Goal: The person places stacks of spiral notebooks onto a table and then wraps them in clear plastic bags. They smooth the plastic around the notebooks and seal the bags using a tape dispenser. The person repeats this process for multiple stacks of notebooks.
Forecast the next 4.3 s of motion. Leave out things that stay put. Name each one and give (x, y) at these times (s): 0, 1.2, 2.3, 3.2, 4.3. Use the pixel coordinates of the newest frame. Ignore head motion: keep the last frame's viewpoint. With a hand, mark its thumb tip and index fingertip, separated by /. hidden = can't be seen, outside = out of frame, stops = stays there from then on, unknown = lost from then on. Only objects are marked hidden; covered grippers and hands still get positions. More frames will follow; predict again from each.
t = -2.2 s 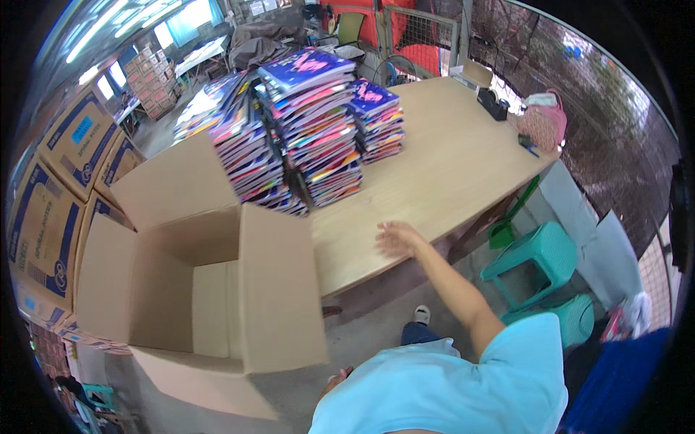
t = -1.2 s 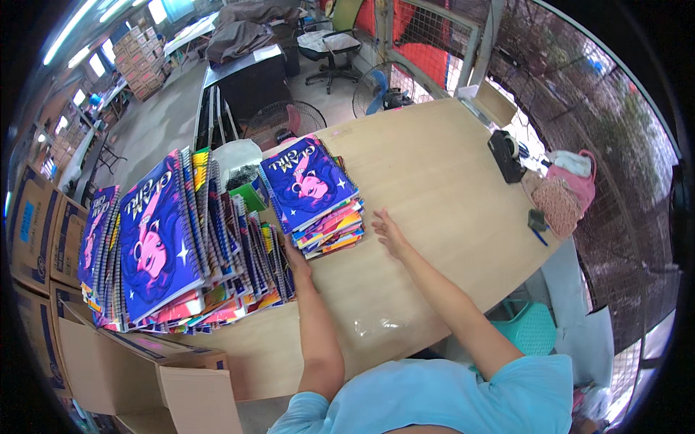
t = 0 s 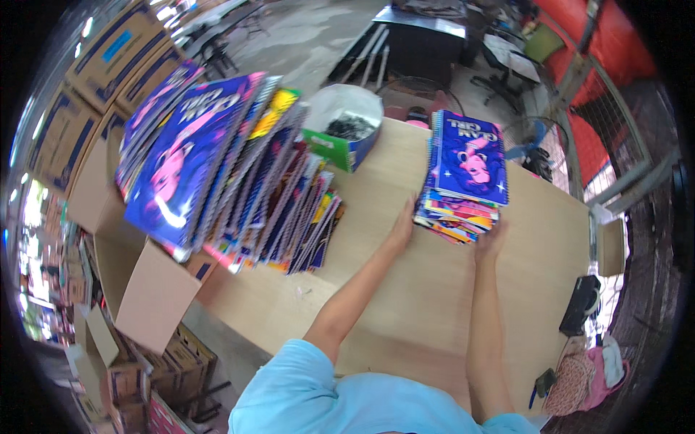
short stack of spiral notebooks: (462, 177) (505, 197) stops
tall stack of spiral notebooks: (233, 179) (313, 158) (394, 143) (376, 153) (376, 153)
tall stack of spiral notebooks: (150, 114) (150, 114) (150, 114) (150, 114) (194, 134)
left hand: (417, 202)/(428, 205) (292, 237)/(289, 229) (345, 231)/(341, 205) (232, 209)/(242, 198) (260, 286)/(259, 289)
right hand: (510, 227)/(499, 217) (397, 188)/(386, 190) (444, 248)/(434, 247) (311, 189)/(311, 188) (303, 209)/(309, 207)

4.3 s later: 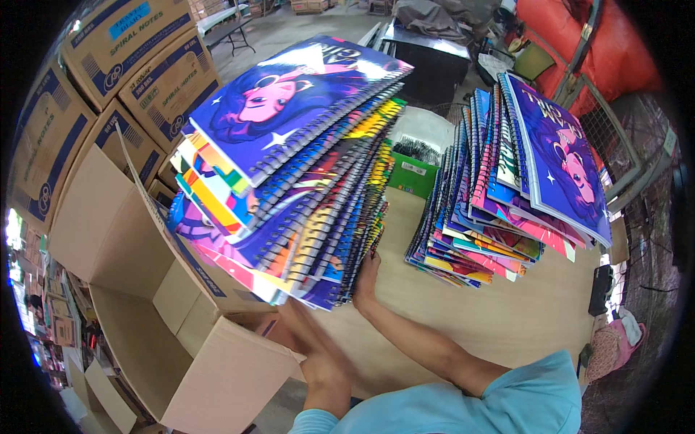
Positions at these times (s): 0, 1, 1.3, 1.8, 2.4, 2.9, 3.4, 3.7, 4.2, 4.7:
tall stack of spiral notebooks: (288, 174) (349, 169) stops
open empty cardboard box: (163, 309) (163, 309) (171, 313) (153, 352) (87, 373) hidden hidden hidden hidden hidden
left hand: (333, 345)/(326, 347) (334, 312)/(313, 300) outside/(152, 420) (248, 420)/(228, 411) (226, 394)/(203, 381) (127, 309)/(118, 294) (119, 321)/(121, 324) (111, 317)/(113, 321) (86, 283)/(87, 287) (32, 248)/(31, 242)
right hand: (365, 251)/(363, 247) (381, 315)/(373, 301) (244, 249)/(245, 245) (256, 214)/(252, 198) unknown

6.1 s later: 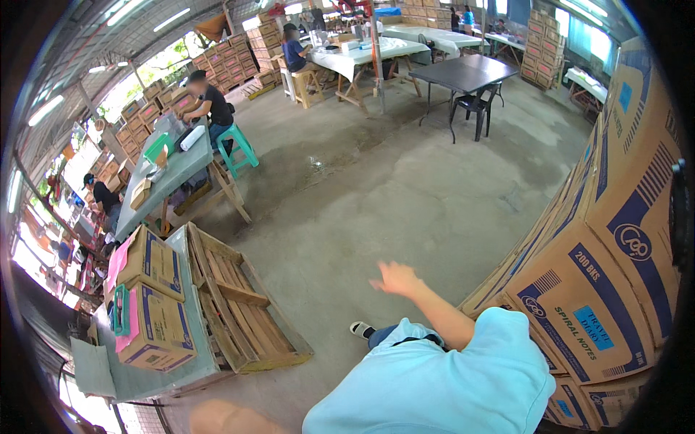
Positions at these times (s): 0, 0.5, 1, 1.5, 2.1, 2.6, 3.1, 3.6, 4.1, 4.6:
right hand: (375, 286)/(381, 266) (352, 312)/(350, 302) (274, 341)/(273, 337) (350, 413)/(350, 419) outside outside unknown

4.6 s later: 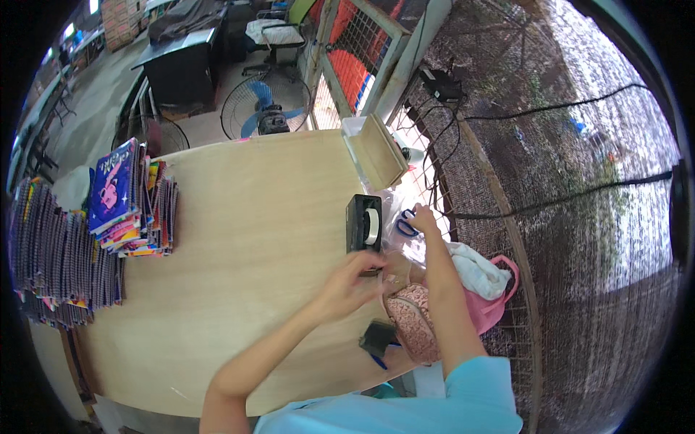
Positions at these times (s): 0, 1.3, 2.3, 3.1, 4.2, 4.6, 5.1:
bundle of clear plastic bags: (400, 233) (405, 244) (217, 331) (218, 328) (242, 341) (248, 342) (257, 335)
left hand: (379, 294)/(383, 263) (402, 259)/(415, 237) (191, 372)/(187, 357) (235, 346)/(233, 344) (183, 330)/(188, 325) (216, 344)/(213, 328) (288, 411)/(286, 398)
right hand: (404, 222)/(414, 211) (419, 210)/(421, 212) (281, 330)/(285, 320) (246, 329)/(262, 323) (298, 351)/(301, 346) (308, 389)/(308, 388) (313, 402)/(295, 391)

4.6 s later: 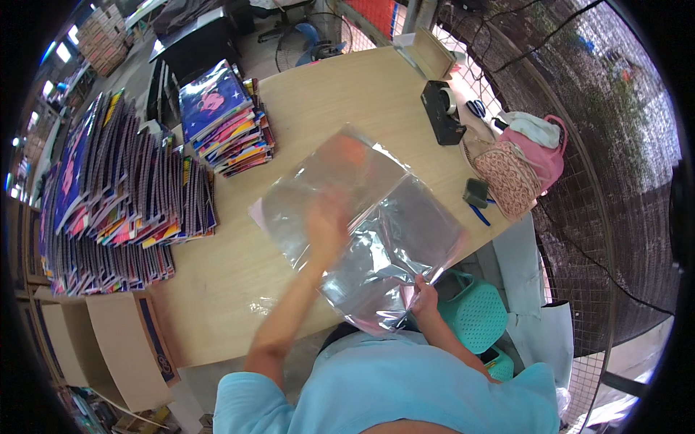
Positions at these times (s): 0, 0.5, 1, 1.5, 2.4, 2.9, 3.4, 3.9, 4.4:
bundle of clear plastic bags: (361, 228) (371, 214) (376, 211) (374, 209) (374, 217) (370, 220) (366, 218) (372, 214) (372, 214)
left hand: (343, 216)/(342, 194) (413, 286)/(411, 269) (407, 280)/(406, 269) (402, 255)/(397, 253) (359, 202)/(366, 187) (354, 217)/(349, 188) (358, 236)/(351, 208) (295, 178)/(293, 170) (372, 276)/(371, 263)
right hand: (418, 273)/(417, 274) (436, 267)/(417, 262) (420, 270)/(418, 263) (411, 265)/(410, 254) (408, 273)/(409, 269) (429, 291)/(435, 287) (409, 272)/(410, 244) (412, 279)/(410, 246) (402, 222)/(401, 220)

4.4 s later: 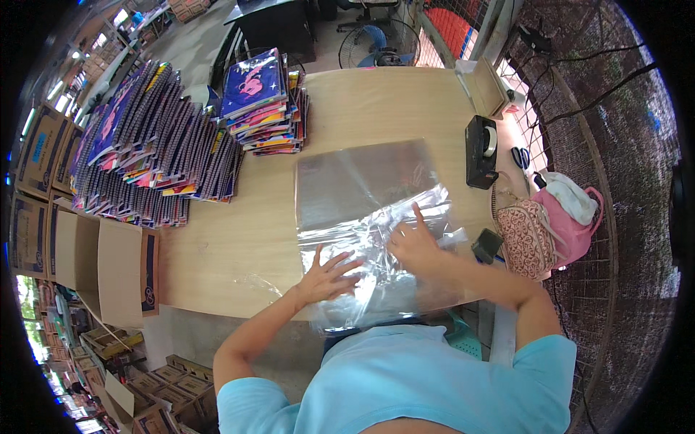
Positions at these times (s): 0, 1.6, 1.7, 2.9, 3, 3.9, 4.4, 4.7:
bundle of clear plastic bags: (375, 233) (358, 229) (357, 228) (323, 219) stops
black tape dispenser: (481, 152) (476, 156) (475, 160) (459, 177) stops
handful of spiral notebooks: hidden hidden hidden (262, 84) (271, 82) (292, 78) (301, 51) (319, 92)
left hand: (352, 291)/(355, 278) (302, 237)/(280, 223) (294, 238)/(271, 222) (240, 93)/(242, 103) (244, 92)/(245, 101) (278, 67)/(273, 72) (287, 60)/(258, 55) (270, 81)/(277, 76)
right hand: (398, 251)/(398, 249) (474, 178)/(494, 177) (470, 183)/(489, 182) (288, 88)/(298, 94) (288, 85)/(298, 93) (303, 70)/(305, 82) (324, 44)/(312, 49) (362, 97)/(352, 91)

